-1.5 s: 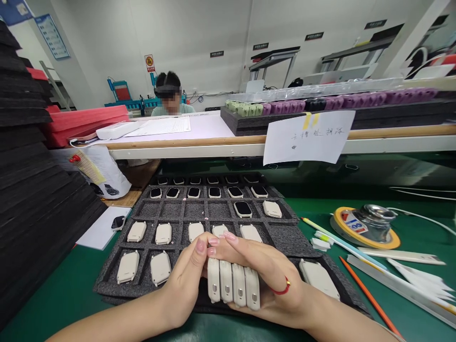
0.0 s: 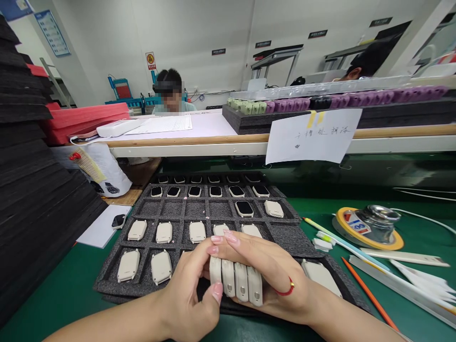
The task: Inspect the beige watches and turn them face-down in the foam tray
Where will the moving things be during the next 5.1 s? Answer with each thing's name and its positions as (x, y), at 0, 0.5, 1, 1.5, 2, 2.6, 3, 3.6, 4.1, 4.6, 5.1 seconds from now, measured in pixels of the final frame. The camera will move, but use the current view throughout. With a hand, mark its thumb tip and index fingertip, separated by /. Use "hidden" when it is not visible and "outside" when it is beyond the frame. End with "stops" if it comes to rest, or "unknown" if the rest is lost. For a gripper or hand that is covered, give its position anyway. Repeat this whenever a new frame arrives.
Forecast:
stack of beige watches: (236, 281) (233, 281) (233, 282) (233, 283) (234, 284) (232, 281) (225, 273) (230, 284) (237, 271) (222, 260) (207, 253)
left hand: (226, 280)/(239, 235) (218, 272)/(234, 236) (220, 277)/(234, 236) (222, 274)/(235, 234) (222, 283)/(236, 237) (256, 307)/(243, 248) (251, 301)/(240, 253) (249, 296)/(249, 264) (244, 293)/(226, 221) (247, 276)/(236, 243) (213, 232)/(223, 239)
right hand: (231, 289)/(228, 238) (229, 288)/(221, 243) (224, 286)/(219, 244) (225, 288)/(220, 245) (226, 292)/(218, 245) (237, 308)/(225, 241) (244, 297)/(229, 209) (243, 261)/(208, 225) (219, 295)/(225, 209) (215, 277)/(214, 218) (225, 257)/(232, 259)

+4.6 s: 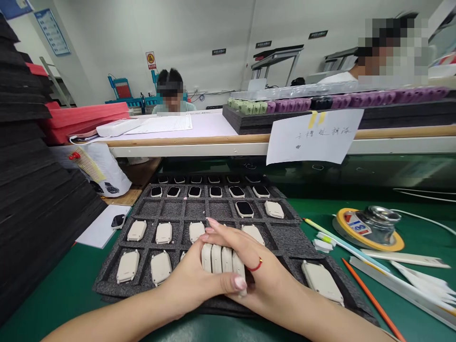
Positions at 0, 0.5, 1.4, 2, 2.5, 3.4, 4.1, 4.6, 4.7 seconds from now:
stack of beige watches: (222, 261) (208, 254) (207, 260) (207, 258) (205, 257) (205, 256) (212, 257) stops
beige watch: hidden (223, 249) (221, 260) (222, 259) (220, 257) (223, 264) (255, 227) (293, 234) (290, 233)
left hand: (248, 278)/(236, 244) (214, 233)/(223, 240) (204, 235)/(229, 243) (206, 236)/(222, 238) (208, 239)/(217, 236) (222, 246)/(223, 238) (227, 246)/(227, 240) (217, 241)/(227, 240) (218, 243)/(227, 240)
right hand: (216, 278)/(214, 219) (226, 258)/(233, 260) (221, 280)/(222, 234) (257, 260)/(244, 260) (244, 278)/(227, 274) (219, 289)/(215, 238) (257, 235)/(248, 209) (296, 226)/(281, 215) (299, 233)/(287, 223)

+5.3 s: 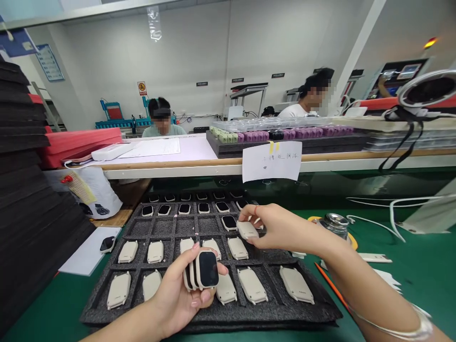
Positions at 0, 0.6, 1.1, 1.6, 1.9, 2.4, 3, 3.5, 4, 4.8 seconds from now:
beige watch: (247, 230) (206, 225) stops
beige watch: hidden (208, 265) (209, 267) (209, 272) (210, 274) (208, 270) (218, 276) (213, 274) (228, 226) (185, 226)
left hand: (200, 241)/(214, 254) (194, 237)/(210, 255) (200, 240)/(211, 258) (201, 240)/(216, 254) (201, 244)/(215, 255) (201, 242)/(211, 252) (209, 248)/(216, 261) (201, 240)/(215, 256) (203, 242)/(212, 258) (193, 238)/(211, 263)
right hand: (251, 236)/(242, 225) (208, 261)/(209, 243) (212, 269)/(214, 272) (229, 227)/(231, 231) (227, 242)/(226, 235) (223, 286)/(210, 284) (209, 289)/(203, 251) (208, 293)/(206, 248) (212, 235)/(214, 219) (200, 283)/(206, 264)

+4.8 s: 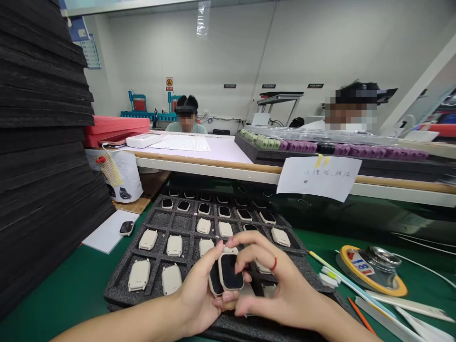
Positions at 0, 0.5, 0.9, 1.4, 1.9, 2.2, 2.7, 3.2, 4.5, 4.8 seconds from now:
stack of beige watches: (223, 274) (230, 278) (230, 277) (230, 276) (226, 277) (231, 285) (222, 280) (229, 275) (238, 272) (239, 270)
beige watch: (231, 271) (236, 278) (233, 278) (233, 279) (234, 277) (239, 285) (237, 279) (205, 219) (185, 220) (185, 220)
left hand: (222, 238)/(241, 269) (234, 244)/(251, 273) (234, 243)/(256, 271) (236, 246)/(247, 271) (235, 245)/(246, 272) (244, 252)/(249, 278) (235, 240)/(249, 268) (257, 271)/(249, 274) (232, 241)/(243, 263) (233, 241)/(246, 264)
right hand: (233, 288)/(240, 269) (259, 257)/(263, 267) (271, 245)/(271, 237) (262, 278)/(257, 273) (255, 299)/(244, 291) (238, 308)/(238, 258) (240, 293)/(239, 253) (202, 226)/(204, 212) (239, 292)/(247, 285) (248, 276)/(252, 280)

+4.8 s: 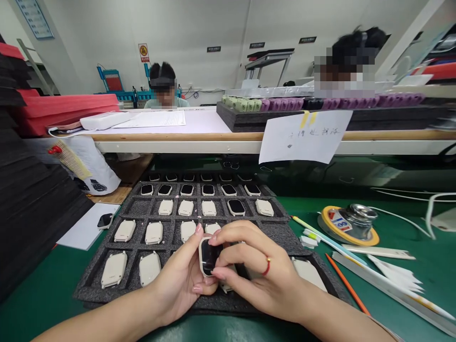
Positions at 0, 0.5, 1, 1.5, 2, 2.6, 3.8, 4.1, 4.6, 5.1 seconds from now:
stack of beige watches: (210, 256) (213, 262) (212, 263) (210, 259) (218, 264) (212, 262) (184, 208) (207, 208) stops
stack of beige watches: (236, 206) (236, 206) (236, 206) (236, 206) (236, 206) (236, 206) (233, 203) (232, 203) (248, 182) (238, 181)
left hand: (206, 225)/(220, 248) (210, 226)/(230, 250) (208, 228)/(221, 250) (206, 226)/(220, 251) (215, 234)/(225, 258) (205, 226)/(223, 254) (229, 260)/(224, 279) (233, 262)/(225, 279) (237, 264)/(226, 280) (237, 262)/(226, 279)
right hand: (218, 262)/(221, 267) (241, 218)/(243, 217) (234, 259)/(224, 260) (224, 288)/(204, 283) (209, 286)/(206, 232) (211, 282)/(206, 239) (177, 199)/(176, 193) (227, 207)/(227, 200) (242, 189)/(238, 181) (235, 186)/(232, 179)

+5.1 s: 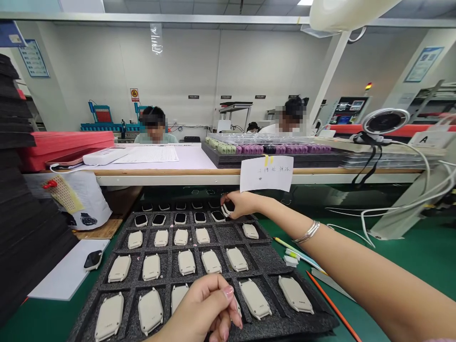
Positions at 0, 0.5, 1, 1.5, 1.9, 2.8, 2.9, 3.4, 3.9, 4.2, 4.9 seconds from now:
stack of beige watches: (227, 208) (203, 210) (197, 216) (226, 275) (230, 278) (221, 290) (221, 294) (228, 287) (231, 281) (231, 284) (229, 285)
left hand: (239, 280)/(231, 303) (240, 279)/(231, 303) (220, 259)/(224, 281) (206, 255)/(225, 256) (212, 257)/(230, 264) (250, 313)/(234, 270) (248, 311)/(236, 270) (241, 313)/(233, 257) (249, 308)/(235, 276) (249, 310)/(231, 277) (245, 307)/(230, 269)
right hand: (225, 213)/(222, 207) (202, 214)/(200, 208) (192, 227)/(191, 211) (216, 293)/(209, 240) (218, 301)/(215, 238) (240, 258)/(214, 229) (236, 241)/(208, 232) (215, 327)/(206, 236) (216, 310)/(216, 228) (218, 314)/(216, 230) (218, 317)/(215, 230)

